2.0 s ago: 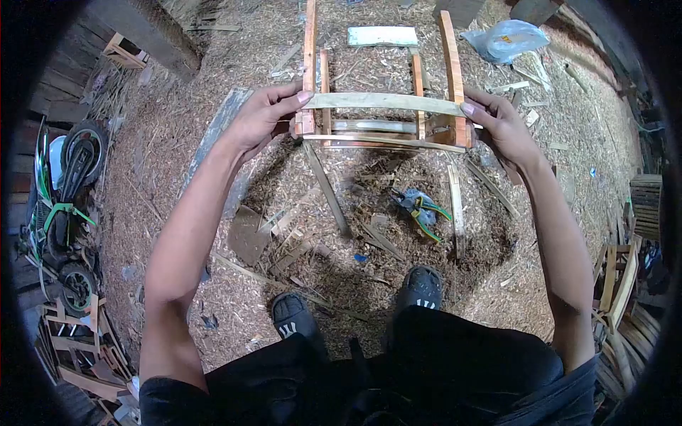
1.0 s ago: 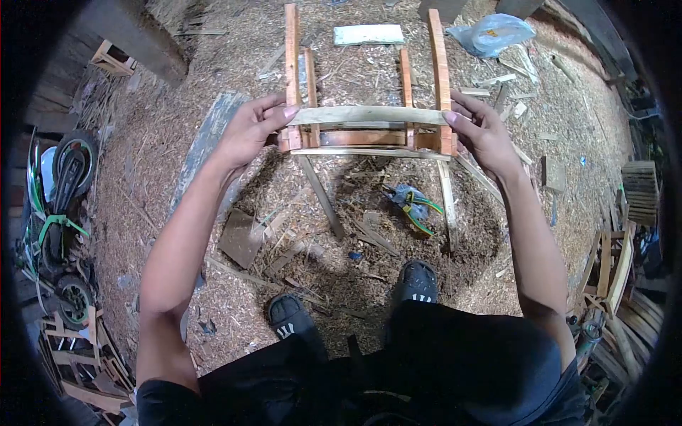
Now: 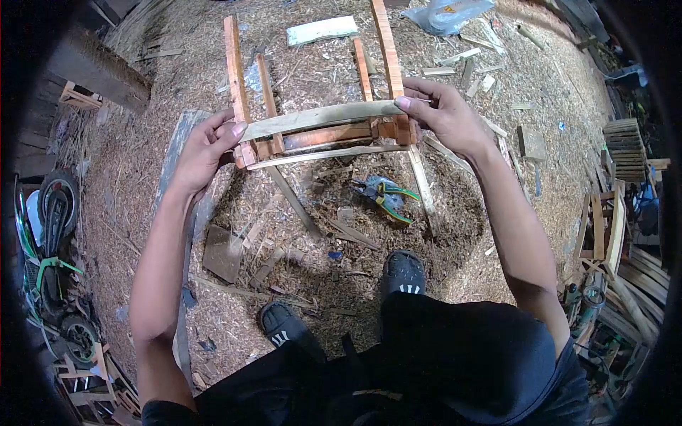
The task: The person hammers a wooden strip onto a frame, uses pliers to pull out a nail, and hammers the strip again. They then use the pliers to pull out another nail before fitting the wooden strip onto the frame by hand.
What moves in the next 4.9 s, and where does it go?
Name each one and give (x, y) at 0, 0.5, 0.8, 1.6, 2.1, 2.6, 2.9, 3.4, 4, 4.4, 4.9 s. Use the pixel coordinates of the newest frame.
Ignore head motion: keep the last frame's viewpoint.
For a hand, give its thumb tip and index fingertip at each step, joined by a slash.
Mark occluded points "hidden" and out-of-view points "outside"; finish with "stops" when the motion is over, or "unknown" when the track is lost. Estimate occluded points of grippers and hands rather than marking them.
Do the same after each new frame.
green-handled pliers: (383, 197) (383, 197) (383, 197) (383, 197) (383, 197) (383, 197) (383, 197) (383, 197) (383, 197) (382, 194) (375, 213)
left hand: (242, 124)/(244, 112) (244, 124)/(232, 92) (244, 123)/(237, 85) (283, 120)/(281, 108) (279, 117)/(283, 110) (262, 109)/(283, 93) (266, 102)/(280, 85) (281, 106)/(233, 50) (282, 115)/(255, 100) (276, 110)/(258, 103) (279, 112)/(260, 105)
right hand: (398, 101)/(399, 83) (398, 102)/(402, 84) (397, 101)/(399, 83) (399, 100)/(401, 84) (399, 100)/(400, 84) (400, 101)/(402, 84) (399, 102)/(402, 84) (400, 95)/(398, 81) (400, 97)/(397, 83) (392, 201)/(397, 178) (395, 229)/(395, 201)

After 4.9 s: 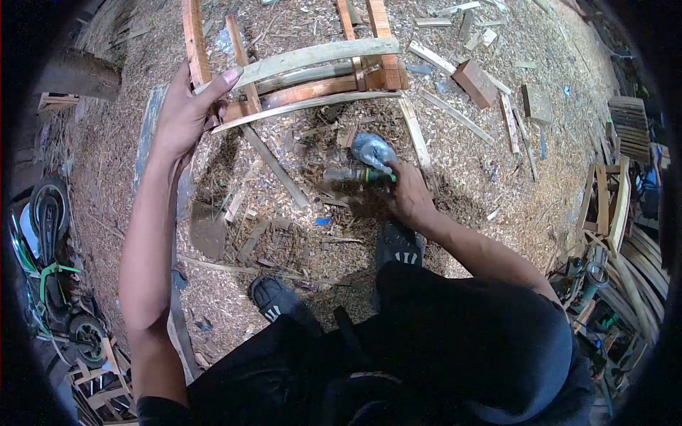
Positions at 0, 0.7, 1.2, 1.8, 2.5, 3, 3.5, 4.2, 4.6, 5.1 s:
wooden chair frame: (304, 87) (298, 87) (290, 91) (305, 84) (305, 83) stops
green-handled pliers: (362, 176) (349, 209) stops
wooden-handled hammer: (272, 163) (272, 163) (271, 152) (425, 146) (427, 125) stops
small metal nail: hidden hidden hidden hidden hidden hidden hidden hidden (406, 15) (387, 24)
right hand: (389, 191)/(388, 161) (317, 200)/(318, 187) (314, 189)/(321, 177) (469, 170)/(469, 190) (379, 158)/(373, 147) (380, 156)/(387, 150) (407, 139)/(405, 135) (425, 31)/(421, 30) (410, 22)/(409, 16) (396, 31)/(400, 22)

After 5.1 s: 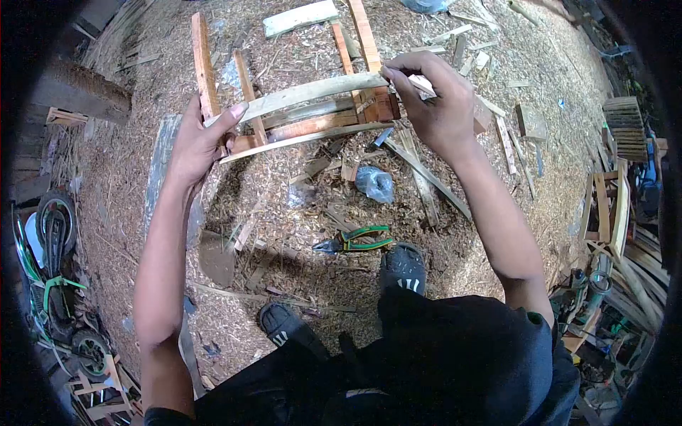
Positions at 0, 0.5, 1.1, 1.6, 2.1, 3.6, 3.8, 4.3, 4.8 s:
wooden chair frame: (306, 119) (305, 118) (304, 117) (304, 117) (305, 118) (304, 104) (308, 99) (319, 96) (321, 98)
pale wooden strip: (297, 94) (296, 93) (296, 92) (297, 90) (298, 90) (297, 67) (299, 63) (312, 57) (307, 61)
small metal nail: (380, 72) (377, 72) (376, 71) (378, 69) (378, 55) (378, 55) (378, 55) (378, 55) (378, 44)
left hand: (243, 105)/(225, 92) (245, 106)/(225, 92) (243, 104)/(224, 90) (245, 98)/(229, 88) (244, 102)/(227, 90) (236, 77)/(218, 69) (243, 66)/(204, 33) (336, 41)/(320, 20) (366, 43)/(359, 43)
right hand: (390, 73)/(394, 65) (393, 81)/(396, 72) (387, 80)/(390, 72) (390, 81)/(390, 69) (369, 106)/(396, 45) (369, 85)/(378, 45) (374, 79)/(379, 40) (374, 77)/(377, 41) (373, 78)/(386, 57)

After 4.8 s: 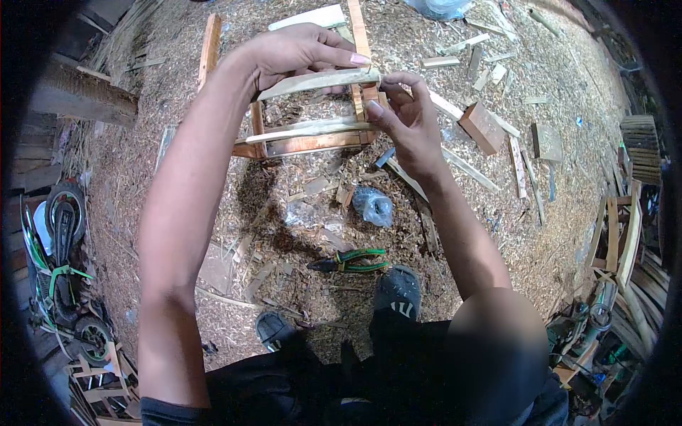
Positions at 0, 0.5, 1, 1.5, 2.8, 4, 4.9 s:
wooden-handled hammer: (406, 177) (406, 177) (406, 177) (412, 180) (428, 76) (422, 56) (405, 82)
left hand: (361, 63)/(356, 61) (363, 74)/(360, 66) (361, 78)/(363, 60) (361, 77)/(363, 63) (358, 75)/(354, 66) (358, 77)/(352, 65) (364, 81)/(346, 74)
right hand: (366, 106)/(384, 79) (369, 104)/(389, 78) (429, 117)/(422, 113) (426, 203)/(431, 195) (496, 150)/(482, 104) (507, 153)/(485, 102) (500, 153)/(483, 106)

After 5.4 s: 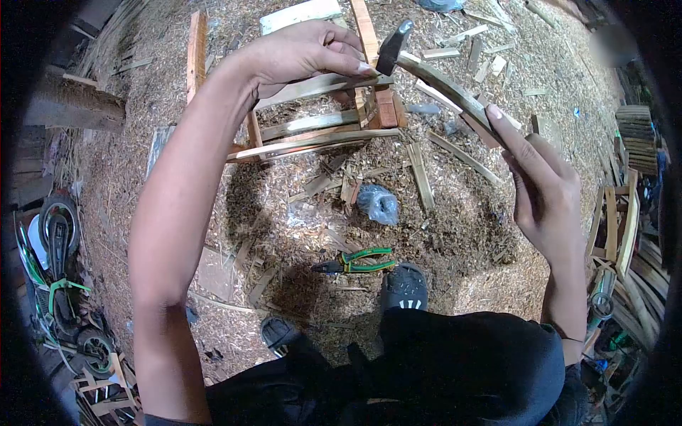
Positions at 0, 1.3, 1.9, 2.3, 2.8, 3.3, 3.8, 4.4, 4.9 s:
wooden-handled hammer: (445, 86) (480, 63) (444, 93) (438, 101) (445, 97) (484, 62) (506, 54) (483, 70) (495, 71)
left hand: (370, 74)/(359, 67) (371, 75)/(358, 70) (375, 76)/(361, 71) (365, 75)/(364, 62) (364, 82)/(374, 56) (366, 80)/(370, 60) (366, 83)/(370, 64) (360, 85)/(362, 67) (362, 85)/(358, 74)
right hand: (513, 160)/(492, 109) (522, 162)/(521, 111) (515, 169)/(489, 121) (505, 178)/(478, 128) (511, 165)/(488, 118) (533, 159)/(521, 113) (536, 157)/(541, 109) (524, 160)/(509, 106) (543, 160)/(557, 111)

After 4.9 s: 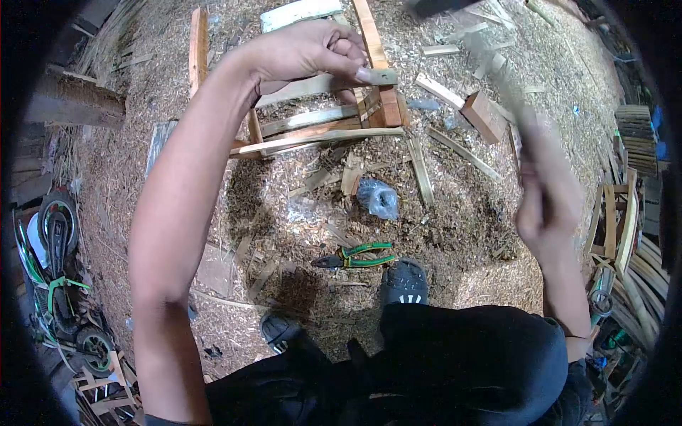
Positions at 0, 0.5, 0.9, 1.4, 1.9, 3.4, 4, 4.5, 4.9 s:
wooden chair frame: (309, 122) (309, 123) (309, 118) (302, 116) (294, 127) (296, 119) (298, 120) (292, 125) (279, 145)
pale wooden strip: (302, 86) (301, 90) (298, 79) (292, 71) (277, 74) (289, 72) (293, 74) (280, 77) (272, 111)
wooden-handled hammer: (494, 64) (445, 98) (473, 105) (467, 105) (475, 116) (468, 129) (473, 134) (458, 156) (452, 212)
left hand: (364, 78)/(359, 68) (361, 81)/(357, 66) (362, 67)/(329, 82) (363, 60)/(315, 76) (370, 72)/(321, 64) (329, 124)/(289, 57) (329, 129)/(293, 60) (253, 86)/(260, 58) (209, 139)/(233, 117)
right hand: (543, 151)/(555, 103) (510, 159)/(501, 112) (501, 171)/(496, 128) (493, 163)/(488, 125) (497, 176)/(496, 137) (490, 185)/(489, 151) (488, 190)/(487, 154) (468, 175)/(469, 160) (352, 72)/(370, 44)

